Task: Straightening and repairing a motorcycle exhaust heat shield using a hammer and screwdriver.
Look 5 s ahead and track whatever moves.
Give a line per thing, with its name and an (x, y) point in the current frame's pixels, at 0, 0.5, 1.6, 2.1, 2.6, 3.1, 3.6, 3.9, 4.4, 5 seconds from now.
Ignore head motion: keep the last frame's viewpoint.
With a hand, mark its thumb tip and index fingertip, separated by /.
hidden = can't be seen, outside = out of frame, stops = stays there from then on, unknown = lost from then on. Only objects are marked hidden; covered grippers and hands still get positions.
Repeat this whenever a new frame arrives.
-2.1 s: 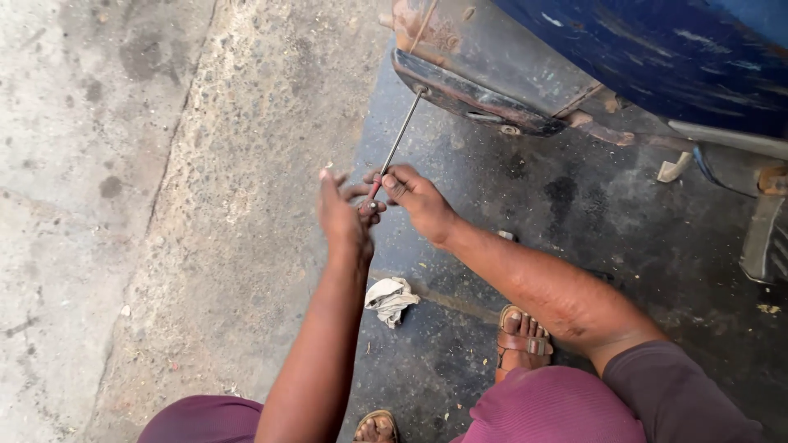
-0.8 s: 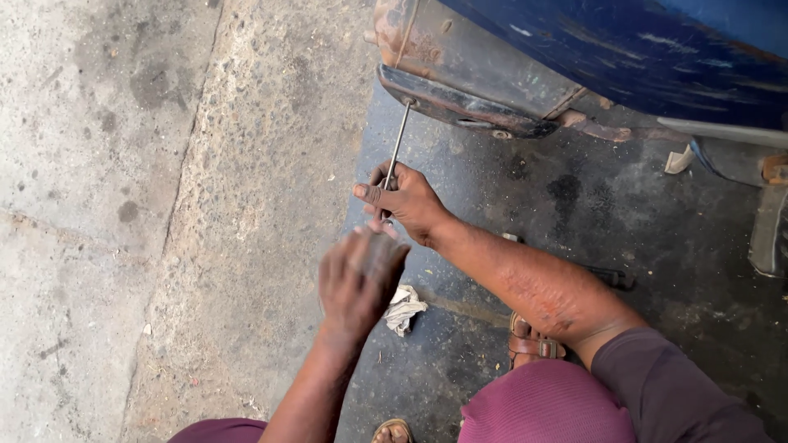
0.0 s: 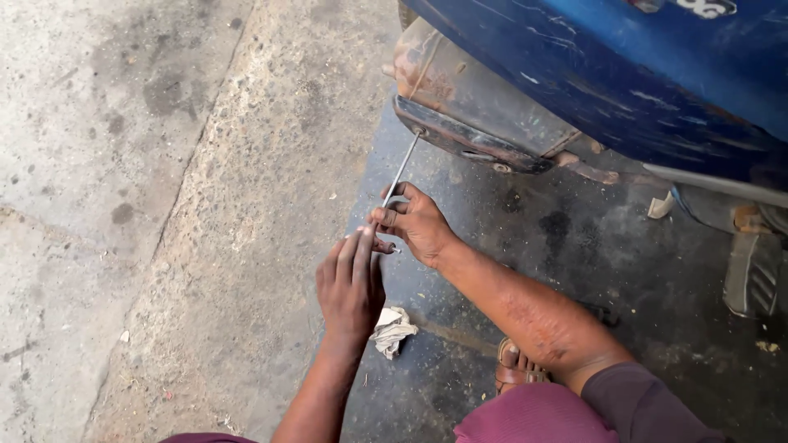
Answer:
T-handle wrench with red grip: (392, 191) (398, 191) (386, 191) (386, 193) (392, 205) (410, 254) (436, 335) (433, 328) stops
metal exhaust heat shield: (469, 141) (469, 141) (469, 141) (469, 141) (469, 141) (469, 141) (469, 141) (469, 141) (470, 136) (428, 193)
small metal bolt: (419, 133) (414, 134) (402, 135) (401, 133) (409, 142) (405, 161) (447, 260) (463, 248) stops
left hand: (375, 254)/(362, 236) (370, 231)/(379, 240) (393, 241)/(403, 253) (348, 217)/(384, 248) (421, 134)/(408, 147) (405, 158)/(403, 157) (448, 262)/(440, 253) (416, 175)/(402, 176) (434, 109)/(416, 102) (388, 186)/(376, 154)
right hand: (379, 213)/(380, 196) (382, 211)/(375, 203) (374, 200)/(374, 189) (374, 207)/(371, 194) (375, 218)/(379, 199) (393, 273)/(394, 260) (438, 342)/(443, 322) (509, 208)/(527, 189) (530, 168)/(547, 151) (503, 216)/(504, 205)

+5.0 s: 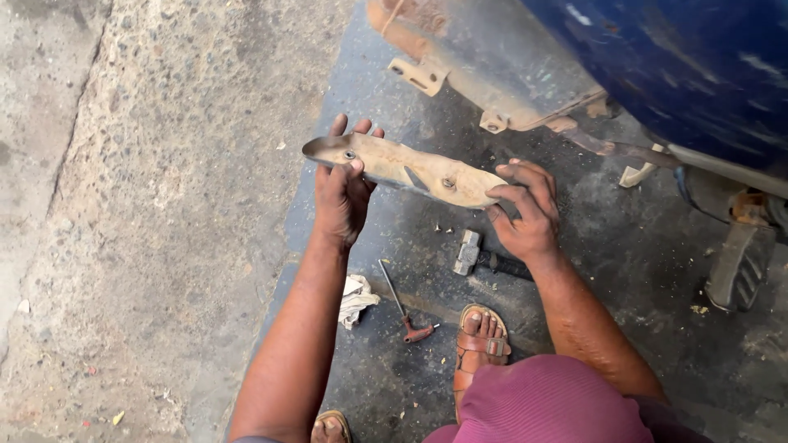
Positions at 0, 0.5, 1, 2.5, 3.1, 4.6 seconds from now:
metal exhaust heat shield: (406, 171) (379, 192) (377, 202) (382, 189) (377, 206) (357, 182)
small hammer with black handle: (492, 261) (492, 261) (492, 261) (492, 261) (492, 261) (476, 256)
left hand: (359, 164)/(343, 116) (337, 200)/(325, 140) (338, 212)/(321, 149) (360, 215)/(370, 205) (360, 226)/(368, 216) (333, 219)/(333, 200)
right hand: (490, 202)/(495, 192) (471, 229)/(439, 204) (462, 235)/(423, 215) (434, 230)/(437, 220) (447, 214)/(435, 207) (470, 243)/(468, 213)

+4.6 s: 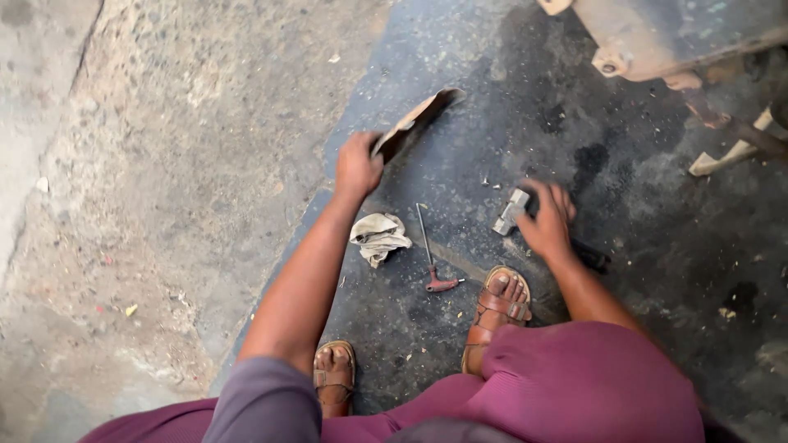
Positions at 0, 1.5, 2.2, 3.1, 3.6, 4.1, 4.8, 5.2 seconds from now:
metal exhaust heat shield: (410, 126) (392, 139) (387, 133) (415, 129) (429, 140) (403, 122) (396, 123) (396, 116)
small hammer with black handle: (536, 225) (417, 161) (406, 152) (538, 206) (546, 213) (515, 165) (457, 129) (455, 125)
left hand: (379, 162)/(381, 141) (362, 154)/(362, 146) (364, 151)/(364, 145) (394, 153)/(400, 163) (412, 156)/(404, 156) (369, 139)/(369, 132) (363, 138)/(363, 131) (368, 132)/(368, 129)
right hand: (519, 212)/(525, 180) (414, 174)/(429, 155) (409, 171)/(425, 153) (531, 217)/(553, 199) (529, 189)/(558, 159) (505, 182)/(514, 174) (447, 143)/(458, 124) (444, 136)/(459, 118)

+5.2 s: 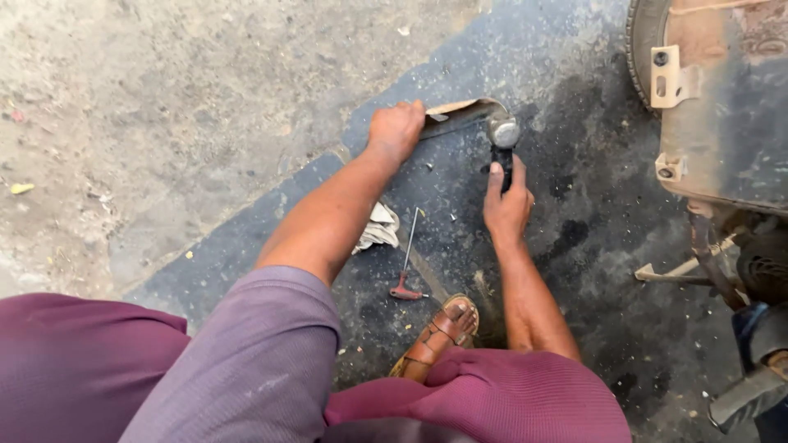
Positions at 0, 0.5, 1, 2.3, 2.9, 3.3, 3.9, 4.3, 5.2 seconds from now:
metal exhaust heat shield: (443, 117) (446, 127) (499, 225) (666, 129) (663, 122) (667, 122) (658, 116) (624, 146) (528, 172)
small hammer with black handle: (502, 155) (523, 227) (596, 273) stops
left hand: (411, 118)/(410, 115) (416, 125)/(411, 121) (468, 222)/(468, 241) (661, 42)/(652, 34) (651, 41)/(648, 28) (665, 49)/(657, 29) (633, 35)/(643, 10) (592, 62)/(589, 54) (505, 137)/(503, 133)
right hand: (491, 160)/(508, 151) (509, 229)/(521, 221) (559, 239)/(607, 201) (665, 209)/(686, 204) (661, 204)/(685, 202) (656, 205)/(686, 202) (658, 206)/(687, 203) (670, 219)/(681, 207) (529, 239)/(551, 236)

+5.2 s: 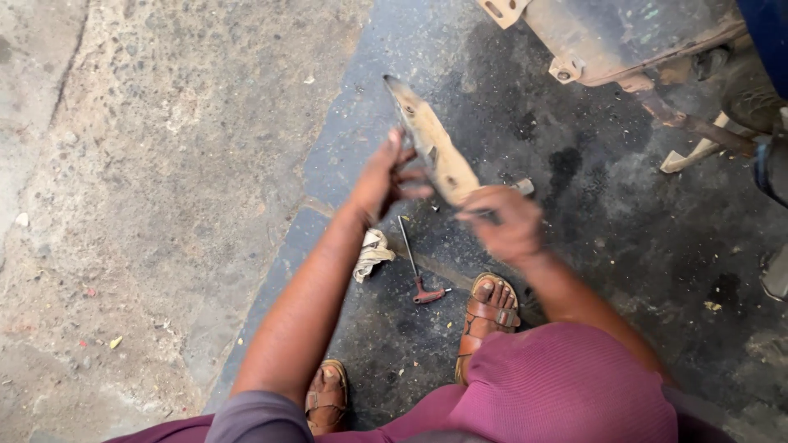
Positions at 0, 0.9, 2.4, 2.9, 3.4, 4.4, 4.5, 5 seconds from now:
metal exhaust heat shield: (435, 150) (431, 179) (421, 171) (420, 152) (442, 155) (529, 257) (522, 254) (557, 281)
small hammer with black handle: (522, 192) (516, 195) (476, 160) (491, 169) (506, 177) (643, 434) (633, 436) (631, 376)
left hand: (395, 133)/(406, 125) (418, 172)/(437, 189) (408, 171)/(412, 174) (408, 171)/(394, 137) (428, 174)/(421, 148) (518, 240)/(509, 227) (510, 246)/(504, 232) (531, 260)/(523, 257)
right hand: (467, 209)/(482, 196) (517, 227)/(531, 210) (490, 188)/(501, 181) (495, 195)/(499, 199) (509, 206)/(519, 212) (579, 413)/(569, 414) (573, 418)/(565, 417) (578, 384)/(576, 384)

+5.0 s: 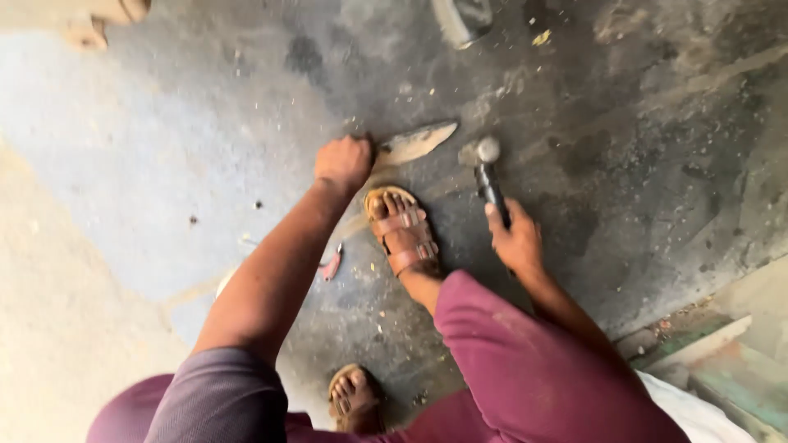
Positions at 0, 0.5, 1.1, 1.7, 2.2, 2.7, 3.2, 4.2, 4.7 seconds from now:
small hammer with black handle: (488, 180) (455, 160) (479, 151) (460, 158) (465, 151) (467, 153) (432, 170) (425, 181) (424, 172)
left hand: (362, 154)/(358, 157) (370, 144)/(371, 145) (367, 145)/(369, 148) (369, 143)/(372, 144) (369, 147)/(370, 148) (367, 153)/(366, 154) (374, 155)/(373, 147) (375, 155)/(374, 140) (370, 157)/(367, 139)
right hand: (484, 211)/(488, 210) (466, 185)/(476, 169) (468, 179)/(481, 167) (467, 179)/(479, 168) (463, 182)/(474, 173) (461, 184)/(469, 173) (437, 195)/(446, 183) (434, 198)/(447, 186) (427, 195)/(436, 187)

